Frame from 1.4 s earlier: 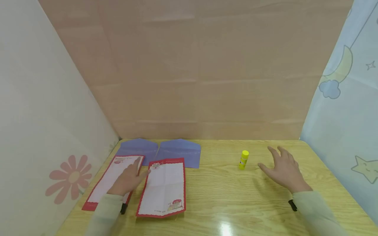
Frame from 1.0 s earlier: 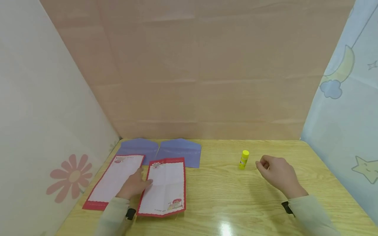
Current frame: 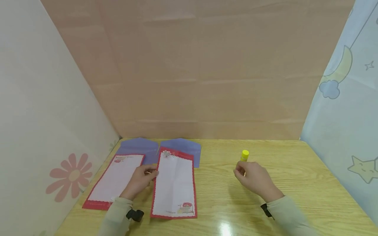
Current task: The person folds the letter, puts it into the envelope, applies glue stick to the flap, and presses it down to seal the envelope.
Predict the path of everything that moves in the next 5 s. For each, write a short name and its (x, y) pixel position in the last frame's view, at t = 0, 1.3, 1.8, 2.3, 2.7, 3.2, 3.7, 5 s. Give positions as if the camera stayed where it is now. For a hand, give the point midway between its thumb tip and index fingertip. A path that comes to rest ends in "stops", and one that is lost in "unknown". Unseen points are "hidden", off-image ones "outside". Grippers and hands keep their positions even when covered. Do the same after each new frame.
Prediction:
red-bordered letter paper with white back: (175, 184) (200, 173) (205, 172) (206, 180) (210, 185) (212, 182) (208, 182) (207, 192)
left hand: (160, 172) (181, 169) (184, 171) (185, 174) (185, 173) (187, 172) (192, 176) (200, 178)
right hand: (240, 175) (224, 174) (229, 170) (230, 169) (229, 169) (229, 167) (224, 169) (212, 175)

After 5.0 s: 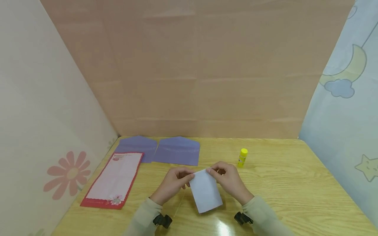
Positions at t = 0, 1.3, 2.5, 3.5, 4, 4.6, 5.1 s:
right hand: (210, 173) (213, 170) (208, 180) (210, 183) (212, 185) stops

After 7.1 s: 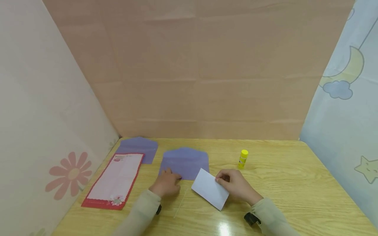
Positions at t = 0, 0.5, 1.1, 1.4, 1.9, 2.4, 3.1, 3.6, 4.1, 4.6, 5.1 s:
red-bordered letter paper with white back: (210, 189) (211, 185) (211, 188) (211, 188) (212, 184) (213, 170) (215, 160) (211, 163) (206, 169) (207, 171) (208, 174)
purple envelope: (184, 164) (190, 174) (192, 177) (192, 177) (192, 179) (196, 181) (202, 185) (204, 186) (204, 187) stops
left hand: (181, 185) (186, 197) (184, 183) (185, 184) (185, 186) (188, 187) (191, 189) (193, 189) (194, 189) (194, 189) (197, 186)
right hand: (219, 183) (221, 180) (221, 182) (221, 182) (223, 180) (225, 171) (228, 164) (223, 166) (219, 171) (219, 174) (216, 181)

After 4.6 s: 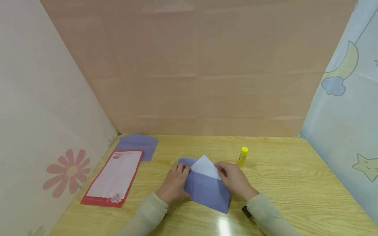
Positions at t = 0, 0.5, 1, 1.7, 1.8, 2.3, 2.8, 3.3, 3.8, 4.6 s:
red-bordered letter paper with white back: (206, 168) (207, 172) (215, 157) (214, 163) (214, 163) (219, 180) hidden hidden hidden hidden
purple envelope: (204, 186) (206, 187) (205, 165) (202, 162) (201, 162) (207, 167) (208, 168) (208, 170) (208, 171) (207, 175)
left hand: (194, 187) (196, 184) (188, 167) (188, 170) (187, 170) (191, 173) stops
right hand: (219, 171) (216, 179) (222, 166) (221, 168) (221, 168) (217, 169) stops

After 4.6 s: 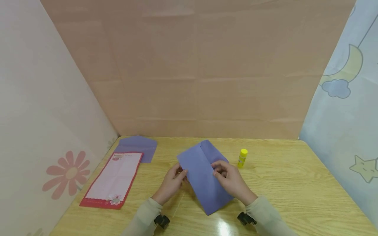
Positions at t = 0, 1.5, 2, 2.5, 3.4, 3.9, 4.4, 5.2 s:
purple envelope: (207, 176) (209, 185) (209, 188) (208, 189) (207, 183) (207, 181) stops
left hand: (190, 173) (187, 176) (188, 179) (193, 188) (195, 193) (194, 190) (195, 192) (199, 190)
right hand: (215, 172) (213, 183) (213, 186) (216, 184) (220, 183) (221, 186) (220, 189) (216, 193)

